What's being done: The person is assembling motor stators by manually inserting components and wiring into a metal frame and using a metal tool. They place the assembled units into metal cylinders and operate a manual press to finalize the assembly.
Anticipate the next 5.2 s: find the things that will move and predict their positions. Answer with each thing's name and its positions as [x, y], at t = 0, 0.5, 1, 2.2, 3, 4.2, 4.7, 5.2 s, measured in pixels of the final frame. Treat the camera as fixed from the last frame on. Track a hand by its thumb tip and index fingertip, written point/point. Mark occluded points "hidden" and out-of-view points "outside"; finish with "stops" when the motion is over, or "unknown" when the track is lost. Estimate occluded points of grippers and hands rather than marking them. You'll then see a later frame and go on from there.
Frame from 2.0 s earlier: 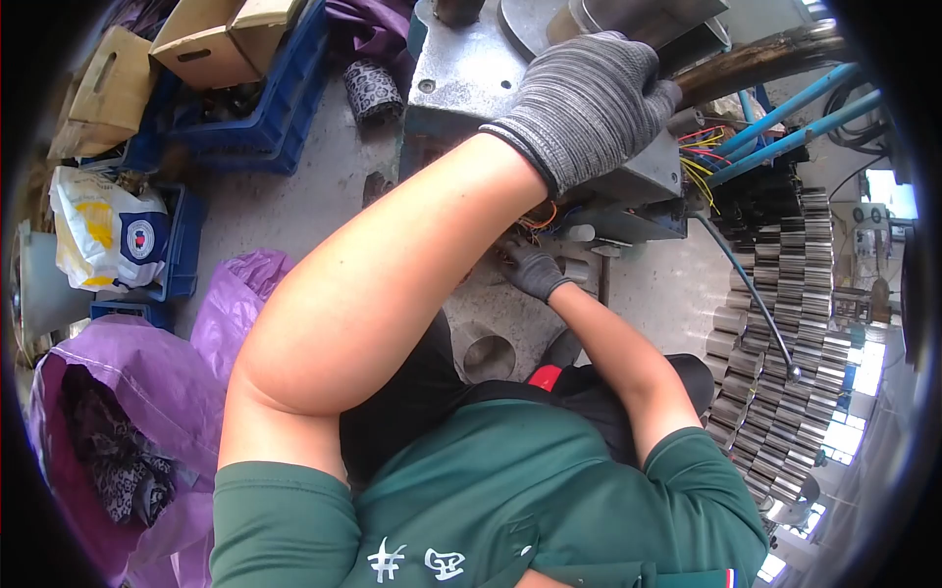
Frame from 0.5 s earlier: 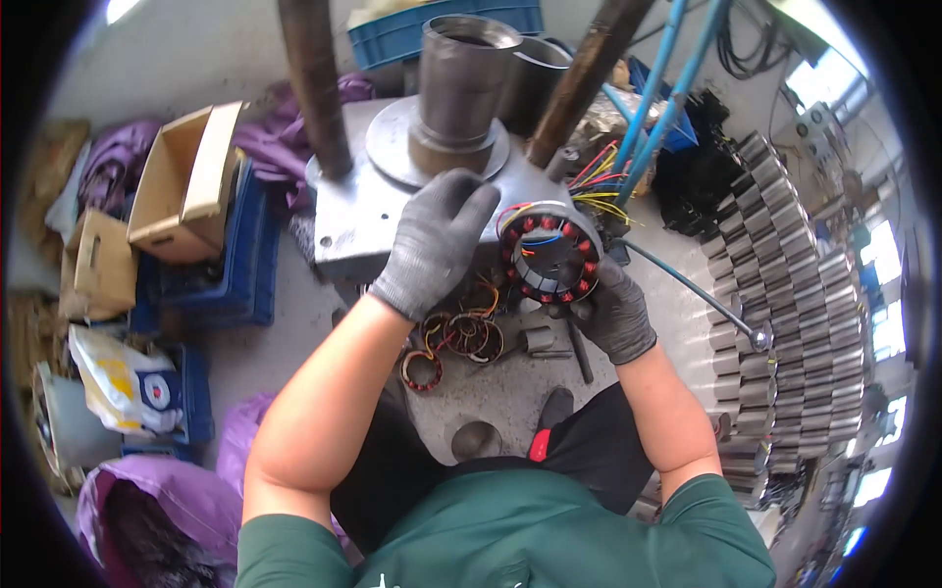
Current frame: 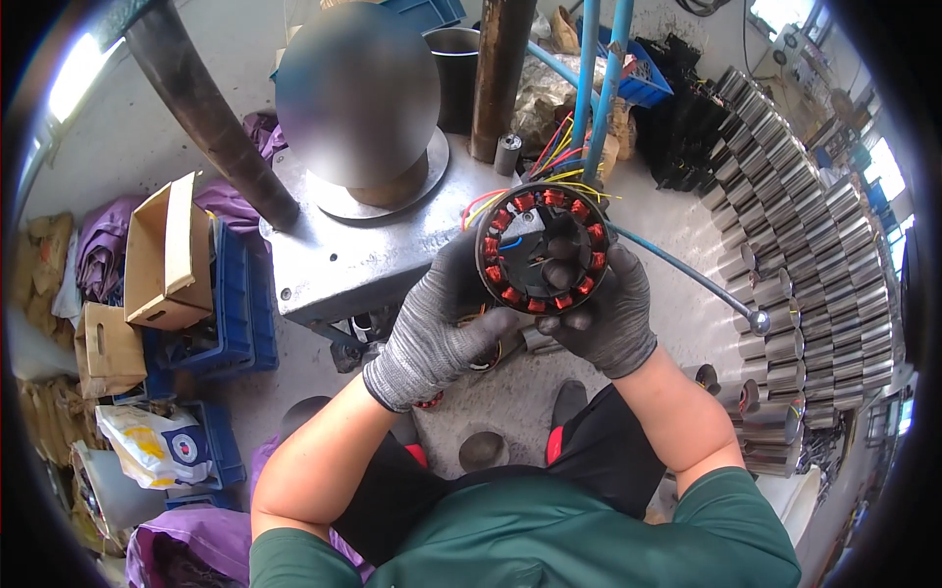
ring stator with copper coils and colored wires: [542, 248] [518, 267] [518, 269] [515, 285] [380, 194] [500, 261] [503, 273] [506, 269]
thin metal pick rod: hidden hidden hidden hidden hidden [592, 254] [591, 239] [590, 231]
left hand: [516, 315]/[490, 232] [462, 261]/[473, 246] [451, 268]/[473, 254] [448, 242]/[459, 252] [377, 228]/[378, 196] [453, 267]/[491, 245] [432, 251]/[496, 255] [438, 239]/[507, 267]
right hand: [621, 240]/[560, 242] [586, 287]/[539, 272] [585, 286]/[542, 271] [577, 274]/[539, 282] [513, 138]/[524, 123] [564, 236]/[552, 217] [561, 222]/[549, 203] [559, 216]/[546, 199]

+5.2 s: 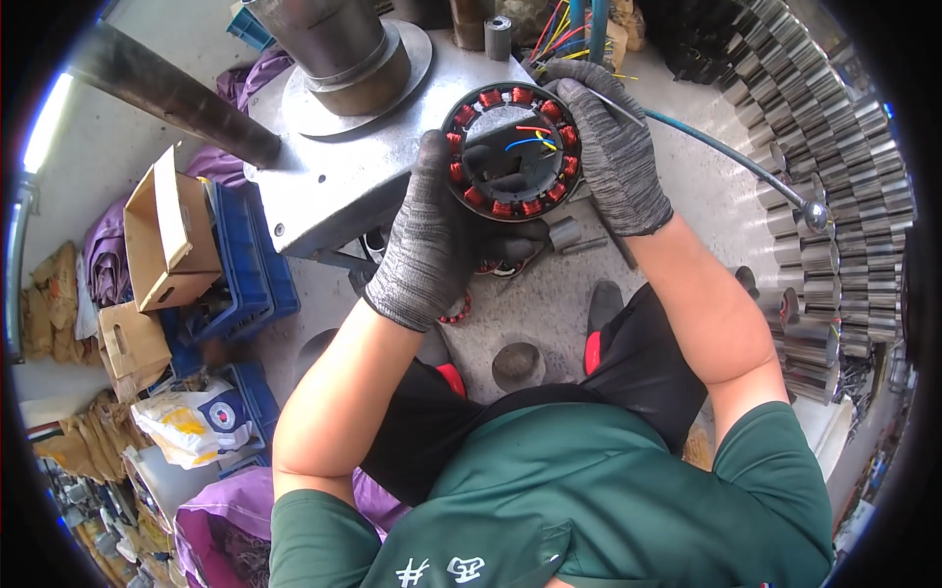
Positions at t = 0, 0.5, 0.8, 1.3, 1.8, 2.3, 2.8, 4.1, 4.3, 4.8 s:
ring stator with copper coils and colored wires: [511, 151] [484, 146] [452, 128] [414, 116] [426, 119] [435, 118] [432, 126] [434, 129] [437, 127] [413, 134]
thin metal pick rod: [606, 101] [614, 116] [630, 121] [607, 179] [578, 185] [586, 173] [594, 165] [580, 96] [584, 42] [557, 12]
left hand: [418, 124]/[514, 151] [464, 164]/[493, 161] [437, 151]/[442, 130] [413, 136]/[401, 110] [424, 146]/[405, 110] [428, 150]/[409, 115] [428, 153]/[421, 116] [423, 155]/[417, 122] [421, 160]/[417, 116] [398, 169]/[398, 119]
right hand: [566, 86]/[547, 69] [566, 97]/[549, 77] [595, 106]/[568, 76] [581, 180]/[563, 164] [550, 186]/[533, 167] [555, 173]/[537, 157] [563, 170]/[542, 162] [562, 108]/[547, 88] [554, 52]/[548, 37] [533, 15]/[529, 12]

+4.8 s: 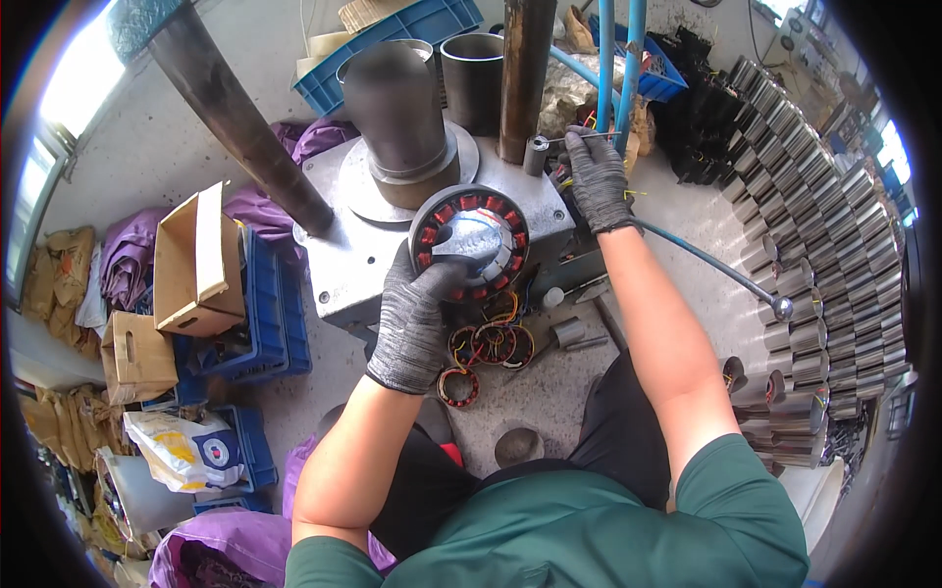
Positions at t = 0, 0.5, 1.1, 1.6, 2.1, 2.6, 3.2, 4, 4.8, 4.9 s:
ring stator with copper coils and colored wires: [469, 243] [469, 245] [516, 249] [564, 252] [547, 282] [541, 292] [540, 303] [572, 275] [444, 132] [470, 168]
left hand: [458, 271]/[456, 225] [459, 270]/[455, 227] [491, 273]/[489, 215] [502, 272]/[499, 206] [516, 274]/[535, 251] [523, 280]/[520, 233] [530, 282]/[524, 221] [541, 321]/[548, 289] [464, 198]/[437, 164] [488, 232]/[469, 197]
right hand: [566, 137]/[563, 133] [543, 139]/[543, 137] [576, 198]/[503, 218] [620, 215]/[564, 203] [582, 233]/[544, 235] [577, 247]/[543, 245] [577, 247]/[536, 252] [638, 211]/[561, 198] [590, 213]/[566, 197] [579, 222]/[555, 205]

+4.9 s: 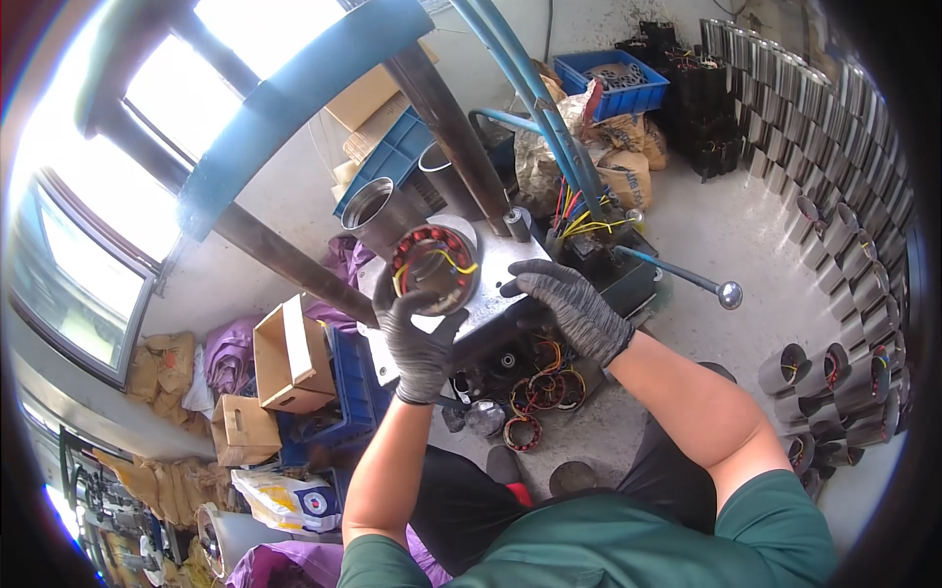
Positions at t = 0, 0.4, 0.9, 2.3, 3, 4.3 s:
ring stator with copper coils and colored wires: [433, 269] [354, 198] [359, 191] hidden hidden hidden
left hand: [463, 308]/[432, 291] [386, 223]/[362, 218] [375, 209]/[357, 205] [525, 446]/[549, 424] [556, 454]/[578, 436] [502, 394]/[503, 362]
right hand: [523, 283]/[510, 273] [501, 323]/[492, 305] [489, 369]/[480, 342] [524, 312]/[535, 304] [588, 285]/[600, 249] [576, 145]/[586, 136]

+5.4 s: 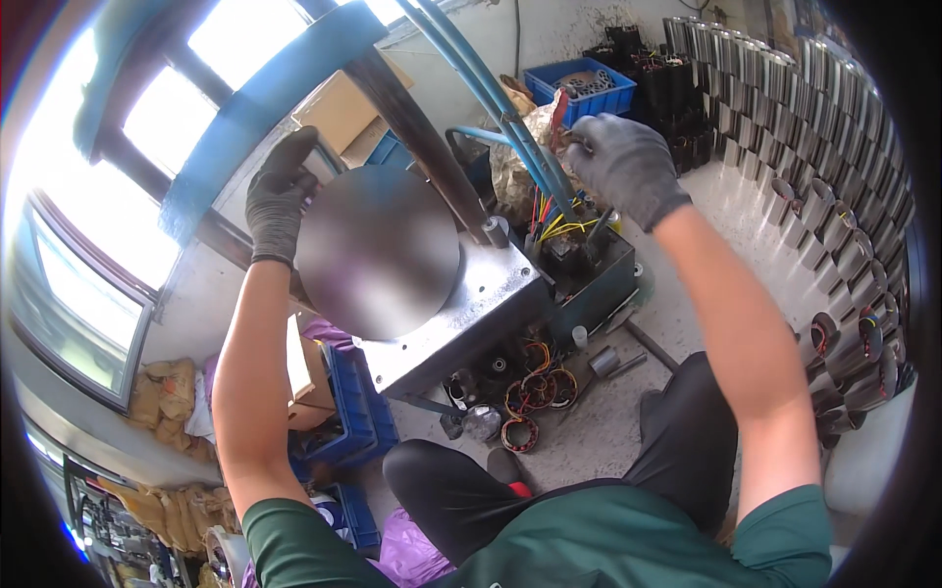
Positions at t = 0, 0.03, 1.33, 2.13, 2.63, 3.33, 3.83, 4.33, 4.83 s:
shiny steel cylinder housing: [316, 165] [318, 165] [318, 188] [324, 195] stops
blue press lever with ball knob: [601, 223] [605, 224] [598, 244] [651, 272] [653, 279] [650, 275] [648, 272] [652, 275] [631, 227]
left hand: [314, 177]/[304, 161] [311, 176]/[302, 158] [298, 172]/[284, 176] [425, 292]/[390, 279] stops
right hand: [576, 153]/[584, 146] [582, 157]/[588, 146] [610, 225]/[601, 204] [679, 349]/[686, 336] [671, 350]/[687, 341] [674, 338]/[688, 332] [674, 335]/[679, 324] [686, 343]/[680, 336] [632, 182]/[636, 181]

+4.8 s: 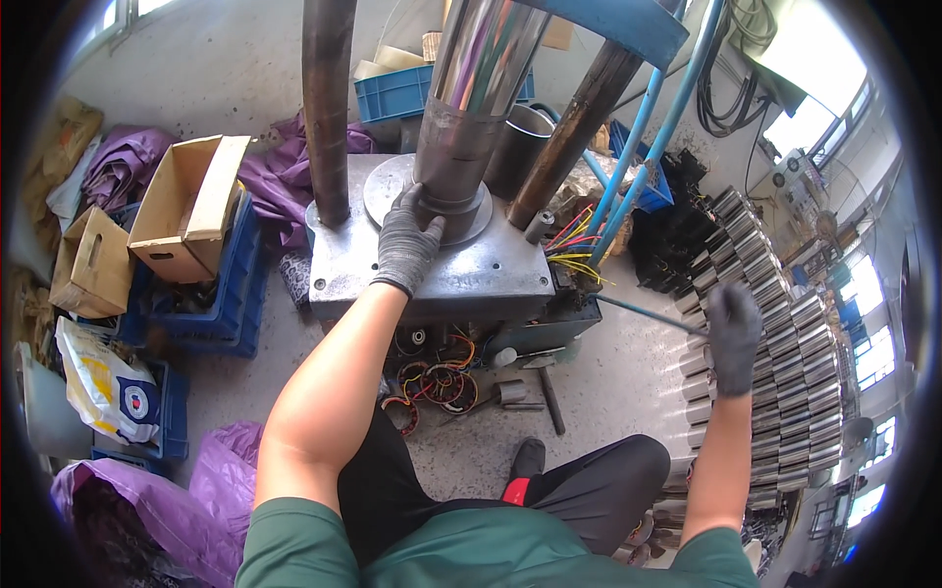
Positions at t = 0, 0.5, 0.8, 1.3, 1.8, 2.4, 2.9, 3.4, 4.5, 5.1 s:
blue press lever with ball knob: [659, 316] [638, 337] [630, 355] [632, 351] stops
right hand: [712, 298]/[712, 299] [667, 387]/[665, 368] [646, 428]/[645, 422] [654, 416]/[655, 410] [650, 412]/[659, 415] [653, 411]/[661, 413] [656, 412]/[656, 402] stops

